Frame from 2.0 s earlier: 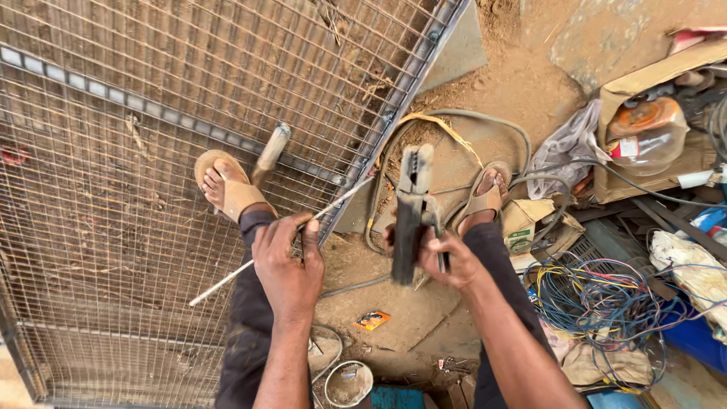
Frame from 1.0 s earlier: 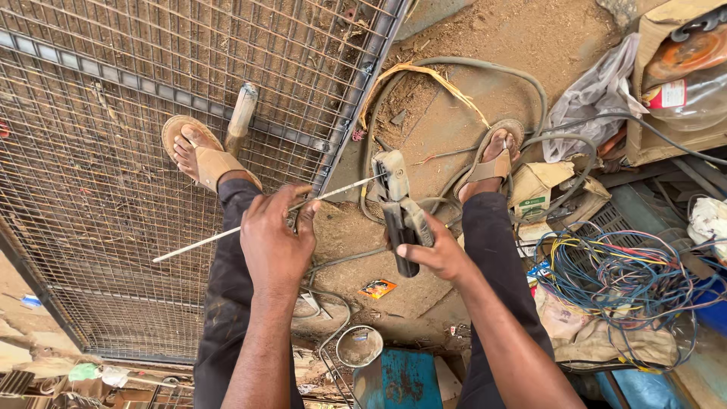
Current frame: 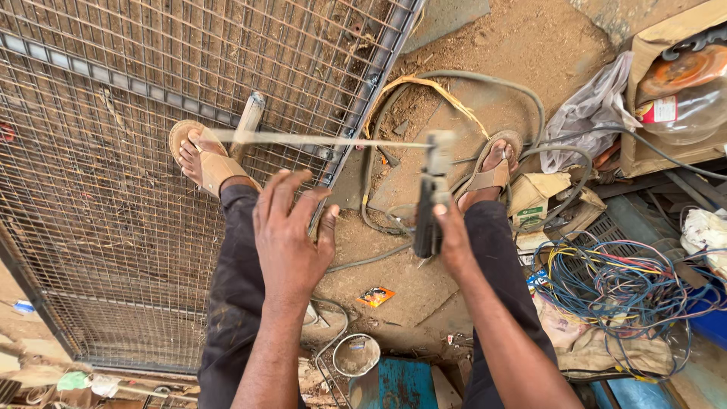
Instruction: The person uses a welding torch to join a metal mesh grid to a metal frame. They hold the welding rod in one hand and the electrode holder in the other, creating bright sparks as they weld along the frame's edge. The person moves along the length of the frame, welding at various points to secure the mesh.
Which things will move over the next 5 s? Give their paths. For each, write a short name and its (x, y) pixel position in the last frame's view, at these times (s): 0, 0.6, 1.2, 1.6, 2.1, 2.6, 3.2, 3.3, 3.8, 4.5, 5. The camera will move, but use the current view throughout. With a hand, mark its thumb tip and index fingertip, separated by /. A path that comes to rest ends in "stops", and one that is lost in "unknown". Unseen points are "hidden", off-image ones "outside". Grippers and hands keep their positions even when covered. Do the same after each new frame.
welding electrode holder: (433, 193) (506, 191) (506, 201) (437, 237) (429, 236) (390, 249) outside outside (277, 405) (285, 325) (299, 279)
thin welding rod: (312, 140) (443, 77) (444, 90) (374, 135) (365, 147) (290, 160) (317, 321) (312, 323) (322, 323) (310, 252) (314, 217)
wooden-handled hammer: (245, 127) (245, 127) (245, 127) (251, 143) (251, 177) (231, 235) (154, 292) (153, 289) (201, 236) (253, 201) (262, 204)
left hand: (333, 210)/(324, 193) (345, 220)/(335, 207) (305, 219)/(296, 215) (229, 162)/(212, 185) (231, 213)/(220, 214) (244, 247)/(220, 250) (168, 289)/(145, 276) (163, 288)/(137, 274) (184, 240)/(165, 226) (240, 204)/(227, 192) (247, 210)/(239, 200)
right hand: (439, 207)/(432, 194) (502, 201)/(493, 179) (485, 218)/(499, 188) (409, 260)/(424, 229) (404, 259)/(422, 227) (366, 279)/(385, 249) outside outside (250, 406)/(282, 392) (261, 329)/(293, 310) (274, 279)/(303, 266)

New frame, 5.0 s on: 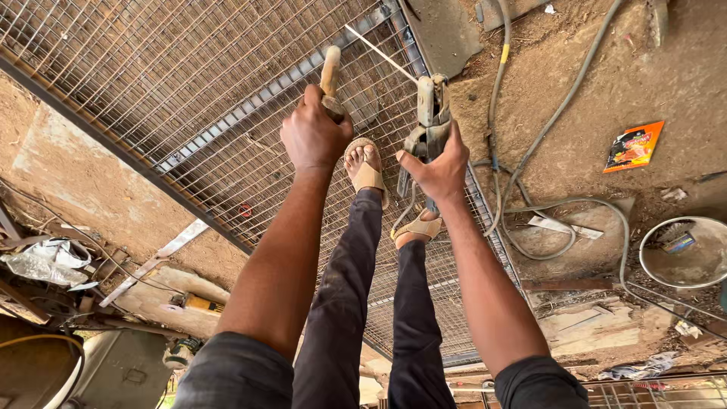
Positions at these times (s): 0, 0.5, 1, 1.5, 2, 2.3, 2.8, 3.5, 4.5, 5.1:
welding electrode holder: (431, 134) (451, 138) (422, 135) (426, 134) (422, 142) (422, 142) (443, 139) (436, 138) (437, 134) (439, 132)
thin welding rod: (382, 53) (407, 63) (377, 62) (380, 56) (378, 65) (379, 66) (403, 63) (397, 71) stops
left hand: (337, 111)/(320, 103) (339, 108)/(320, 96) (341, 104)/(326, 89) (343, 100)/(333, 89) stops
right hand: (402, 149)/(426, 120) (437, 128)/(443, 126) (395, 152)/(427, 122) (397, 148)/(426, 120) (392, 157)/(420, 133) (394, 156)/(421, 130) (422, 139)/(436, 127) (409, 147)/(429, 127) (412, 146)/(433, 123) (414, 142)/(433, 125)

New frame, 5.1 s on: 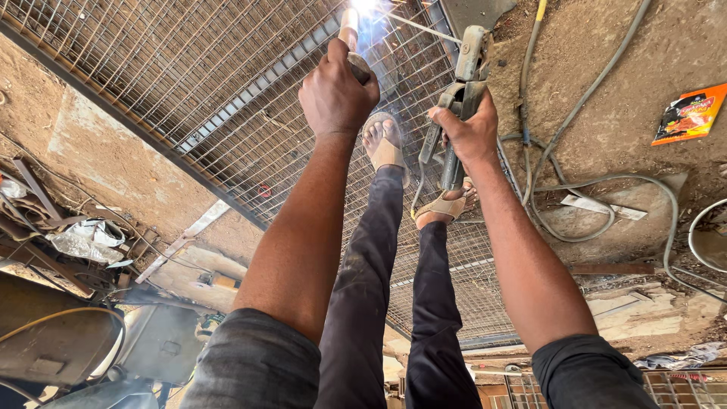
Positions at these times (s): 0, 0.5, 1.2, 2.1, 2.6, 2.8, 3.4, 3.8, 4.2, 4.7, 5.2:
welding electrode holder: (463, 98) (424, 107) (411, 143) (378, 127) stops
thin welding rod: (420, 27) (386, 37) (346, 72) (320, 68) (320, 69) (322, 72) (328, 73) stops
wooden-handled hammer: (350, 43) (348, 43) (298, 119) (284, 102) (284, 98) (286, 97) (288, 98) (288, 99) stops
left hand: (363, 75)/(343, 58) (360, 80)/(343, 65) (312, 148)/(298, 143) (288, 123)/(272, 120) (295, 119)/(275, 115) (297, 121)/(275, 115) stops
right hand: (435, 110)/(456, 91) (400, 135)/(438, 102) (380, 171)/(411, 135) (360, 147)/(380, 117) stops

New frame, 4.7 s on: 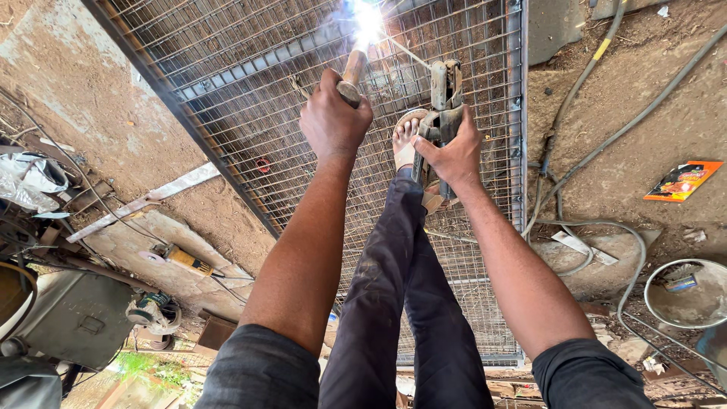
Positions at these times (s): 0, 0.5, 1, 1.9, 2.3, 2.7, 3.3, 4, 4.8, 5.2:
welding electrode holder: (443, 117) (442, 116) (447, 125) (391, 144) (375, 136) (354, 144) (344, 143) (329, 154) (299, 162) (298, 157)
thin welding rod: (407, 51) (409, 51) (408, 35) (333, 76) (321, 69) (315, 75) (312, 72) (307, 83) (291, 96) (292, 93)
wooden-handled hammer: (352, 75) (355, 72) (355, 68) (275, 99) (271, 91) (271, 102) (267, 95) (261, 97) (228, 108) (173, 115)
left hand: (359, 100)/(340, 84) (360, 98)/(340, 82) (360, 99)/(341, 83) (283, 118)/(269, 117) (284, 105)/(264, 100) (282, 118)/(261, 109) (280, 115)/(265, 111) (270, 114)/(256, 112) (218, 125)/(206, 116) (169, 126)/(152, 119)
right hand: (416, 136)/(441, 112) (417, 134)/(441, 111) (415, 143)/(445, 114) (361, 167)/(387, 137) (347, 159)/(373, 132) (327, 161)/(358, 139) (314, 156)/(348, 141) (314, 174)/(345, 150) (295, 178)/(311, 160) (298, 176)/(312, 153)

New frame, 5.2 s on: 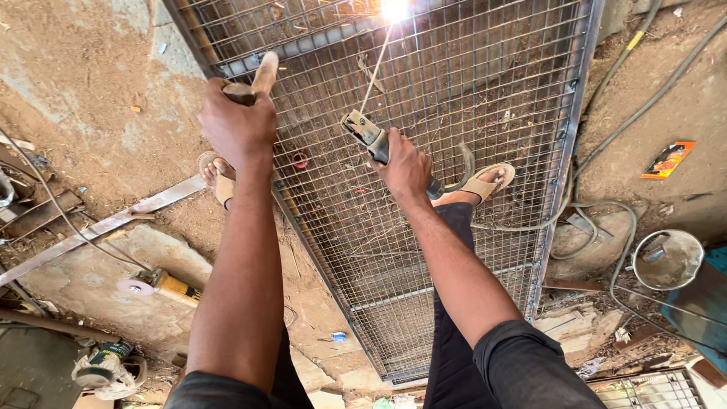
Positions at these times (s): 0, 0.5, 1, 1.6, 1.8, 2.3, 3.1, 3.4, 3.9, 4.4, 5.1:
welding electrode holder: (375, 140) (369, 136) (366, 136) (365, 135) (363, 133) (368, 125) (341, 163) (336, 158) (329, 159) stops
thin welding rod: (377, 67) (374, 67) (371, 70) (369, 70) (369, 69) (374, 60) (323, 92) (319, 88) stops
wooden-handled hammer: (261, 80) (257, 76) (256, 78) (254, 75) (254, 77) (252, 76) (251, 84) (247, 80) (243, 80) stops
left hand: (254, 93)/(233, 84) (257, 90)/(223, 80) (256, 96)/(223, 80) (255, 98)/(222, 77) (254, 98)/(222, 78) (255, 95)/(224, 78) (260, 111)/(236, 94) (251, 103)/(221, 80) (246, 104)/(219, 83) (242, 106)/(211, 78) (246, 106)/(218, 86)
right hand: (371, 162)/(392, 134) (365, 162)/(386, 140) (360, 159)/(383, 136) (358, 157)/(381, 132) (358, 157)/(381, 134) (358, 152)/(386, 127) (339, 183)/(356, 157) (337, 178)/(351, 155) (331, 181)/(345, 157) (329, 181)/(344, 157) (324, 179)/(340, 159)

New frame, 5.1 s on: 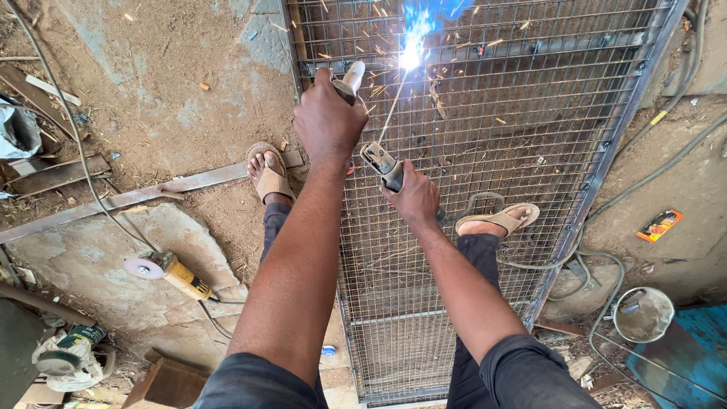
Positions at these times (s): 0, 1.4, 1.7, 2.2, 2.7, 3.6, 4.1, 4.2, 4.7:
welding electrode holder: (387, 169) (361, 183) (357, 177) (356, 167) (351, 167) (350, 165) (352, 165) (351, 166) (346, 190)
thin welding rod: (393, 106) (352, 112) (350, 110) (357, 103) (352, 109) (354, 108) (354, 111) (355, 111) (317, 120)
wooden-handled hammer: (351, 82) (296, 123) (294, 107) (291, 105) (287, 106) stops
left hand: (350, 106)/(330, 82) (299, 156)/(283, 146) (305, 139)/(285, 126) (301, 138)/(277, 120) (300, 139)/(272, 120) (299, 137)/(275, 120) (299, 141)/(273, 122) (299, 139)/(273, 122) (293, 138)/(272, 121)
right hand: (382, 189)/(402, 172) (351, 199)/(373, 178) (349, 198)/(372, 177) (351, 190)/(371, 172) (345, 188)/(366, 173) (344, 189)/(366, 171) (345, 189)/(367, 172) (346, 190)/(368, 173) (345, 205)/(359, 181)

